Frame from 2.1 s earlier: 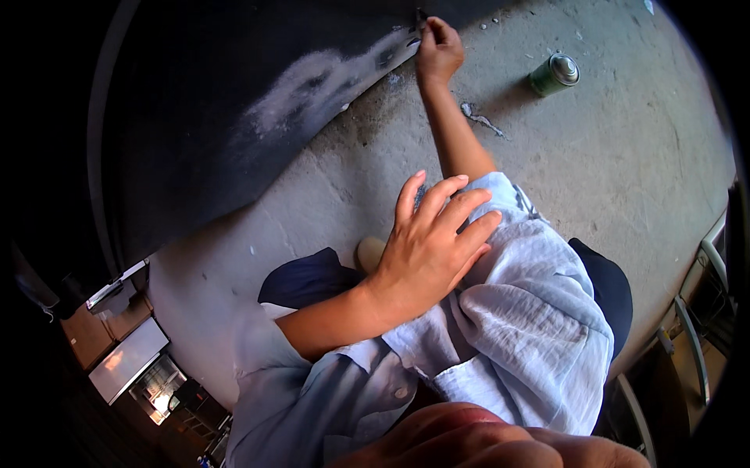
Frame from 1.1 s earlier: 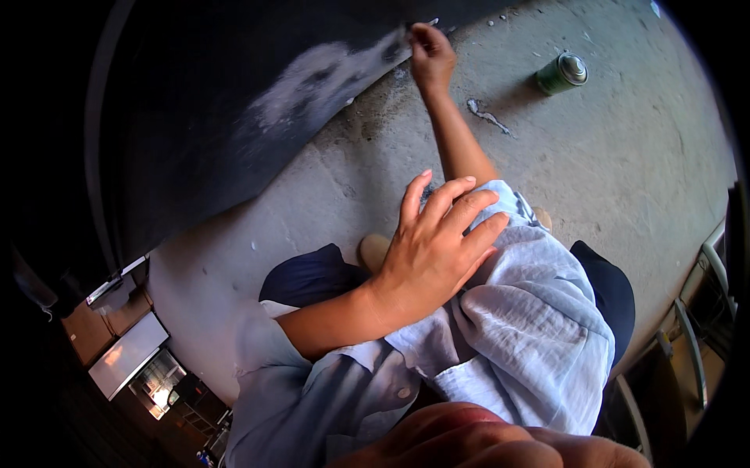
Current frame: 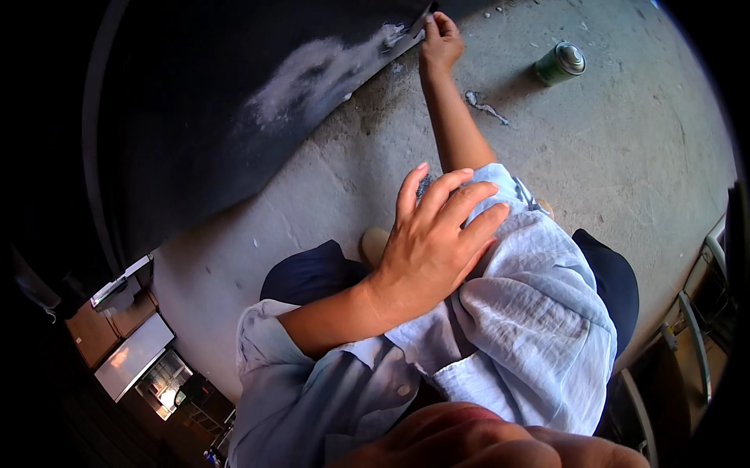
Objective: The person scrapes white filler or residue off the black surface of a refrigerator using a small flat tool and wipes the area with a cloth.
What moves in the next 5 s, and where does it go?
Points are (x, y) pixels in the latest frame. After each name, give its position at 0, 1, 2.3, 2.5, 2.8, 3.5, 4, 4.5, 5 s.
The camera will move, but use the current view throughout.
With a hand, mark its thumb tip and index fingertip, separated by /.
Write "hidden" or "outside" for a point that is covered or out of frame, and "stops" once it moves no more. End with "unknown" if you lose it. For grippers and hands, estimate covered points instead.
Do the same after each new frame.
thin flat metal scraper blade: (432, 8) (403, 21) (434, 16) (393, 39) (459, 13) (427, 27) (439, 19) (422, 30) (409, 49)
left hand: (482, 241)/(502, 209) (491, 244)/(511, 211) (485, 234)/(498, 200) (485, 233)/(499, 199) (481, 234)/(496, 199) (482, 235)/(498, 199) (483, 235)/(500, 199) (465, 215)/(475, 182) (400, 65)/(398, 48)
right hand: (421, 16)/(425, 14) (391, 31)/(395, 28) (425, 22)/(428, 19) (404, 39)/(406, 35) (454, 19)/(455, 16) (432, 29)/(435, 23) (432, 29)/(434, 25) (425, 34)/(426, 30) (423, 49)/(420, 46)

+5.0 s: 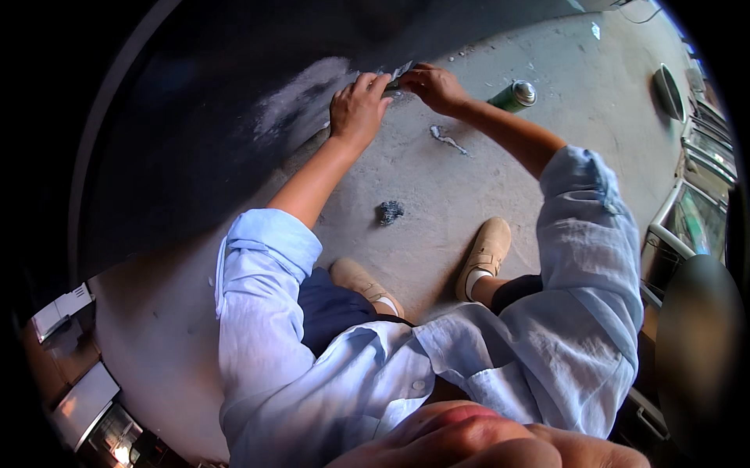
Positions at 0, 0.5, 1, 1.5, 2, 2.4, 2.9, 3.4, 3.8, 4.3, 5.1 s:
thin flat metal scraper blade: (394, 83) (411, 99) (371, 92) (353, 68) (351, 80) (351, 83) (358, 78) (361, 75) (363, 78) (363, 87) (348, 99)
left hand: (386, 96)/(387, 81) (395, 102)/(394, 102) (356, 105)/(355, 103) (331, 81)/(334, 77) (330, 92)/(334, 91) (328, 96)/(332, 94) (339, 90)/(342, 89) (341, 84)/(344, 82) (345, 89)/(346, 87) (344, 97)/(345, 94) (330, 109)/(330, 108)
right hand: (404, 85)/(401, 82) (422, 100)/(418, 96) (388, 92)/(386, 90) (372, 61)/(374, 54) (370, 70)/(376, 67) (368, 76)/(375, 72) (377, 71)/(383, 69) (379, 64)/(387, 62) (379, 72)/(388, 71) (377, 80)/(385, 78) (363, 91)/(367, 89)

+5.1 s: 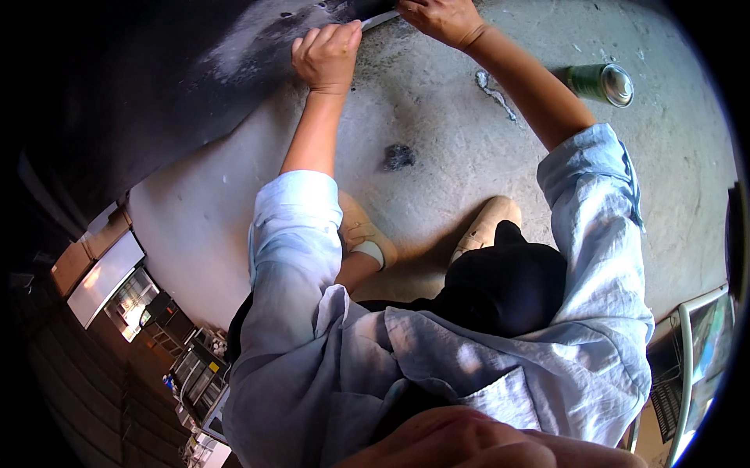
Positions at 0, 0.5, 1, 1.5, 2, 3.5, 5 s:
thin flat metal scraper blade: (380, 16) (398, 8) hidden hidden hidden outside hidden
left hand: (355, 27)/(354, 25) (373, 17)/(372, 17) (388, 13)/(386, 12) (412, 6)/(410, 6) outside (419, 6)/outside (413, 5)/(411, 4)
right hand: (402, 9)/(408, 8) (423, 2)/(429, 2) outside outside outside outside outside

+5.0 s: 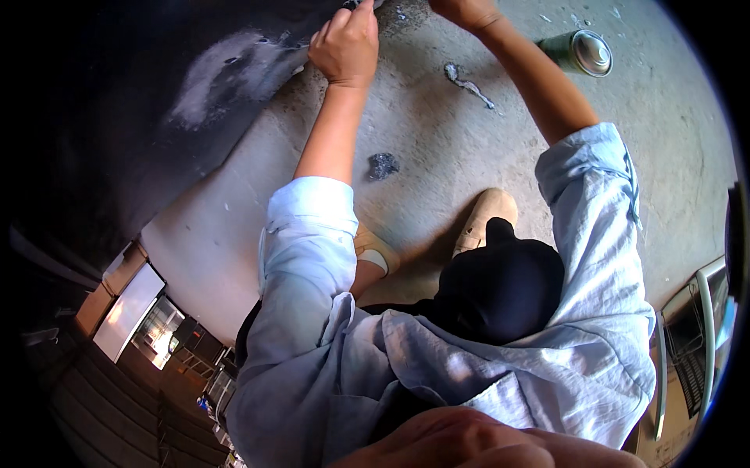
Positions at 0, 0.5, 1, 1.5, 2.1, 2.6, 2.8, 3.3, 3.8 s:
left hand: (363, 10)/(361, 9) (399, 23)/outside (402, 33)/outside (371, 52)/(340, 9) (369, 54)/(328, 16) (377, 60)/(360, 22) (386, 59)/(370, 23) (410, 83)/(403, 66) (380, 67)/(369, 49)
right hand: outside outside outside outside outside outside outside outside (412, 26)/(415, 26)

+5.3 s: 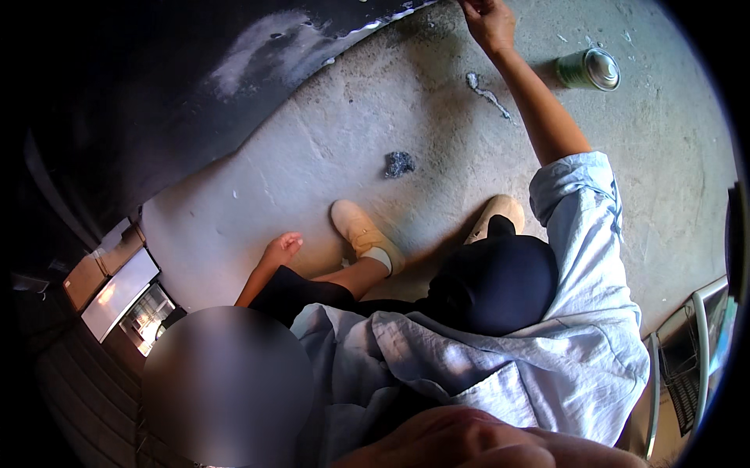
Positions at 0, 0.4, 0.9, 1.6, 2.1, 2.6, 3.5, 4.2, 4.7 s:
thin flat metal scraper blade: (458, 2) (386, 17) (368, 23) (363, 26) (368, 27) (340, 47) (378, 65) (366, 46) (357, 33)
left hand: (298, 241)/(298, 235) (296, 239)/(297, 234) (295, 249)/(295, 244) (299, 250)/(300, 244) (299, 250)/(300, 244) (302, 244)/(302, 239) (377, 67)/(374, 56) (311, 43)/(307, 42) (338, 43)/(335, 42)
right hand: outside (401, 19)/(407, 21) (387, 24)/(393, 26) (379, 32)/(380, 31) (384, 32)/(389, 34) (356, 53)/(355, 52) (395, 61)/(393, 57) (352, 11)/(356, 4) (379, 23)/(387, 24)

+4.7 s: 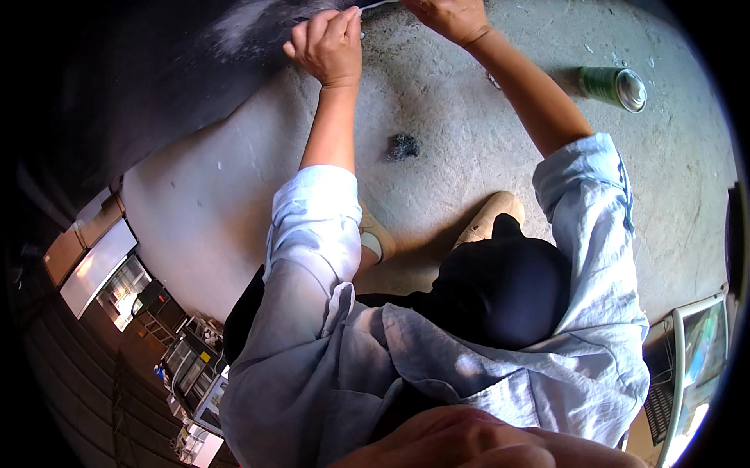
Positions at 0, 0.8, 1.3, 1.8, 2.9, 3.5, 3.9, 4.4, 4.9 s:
thin flat metal scraper blade: (380, 5) (376, 17) (388, 15) hidden hidden hidden hidden (358, 19) (348, 18)
left hand: (355, 13)/(353, 11) (356, 27)/(354, 28) (361, 23)/(357, 24) (379, 13)/(373, 16) (328, 15)/(326, 17) (319, 3)/(314, 6) (318, 6)/(311, 11) (331, 18)/(326, 22) (319, 23)/(315, 28)
right hand: outside/(414, 0) (397, 14)/(398, 11) (413, 8)/(420, 8) outside outside outside outside (382, 1)/outside (376, 4)/(383, 2)

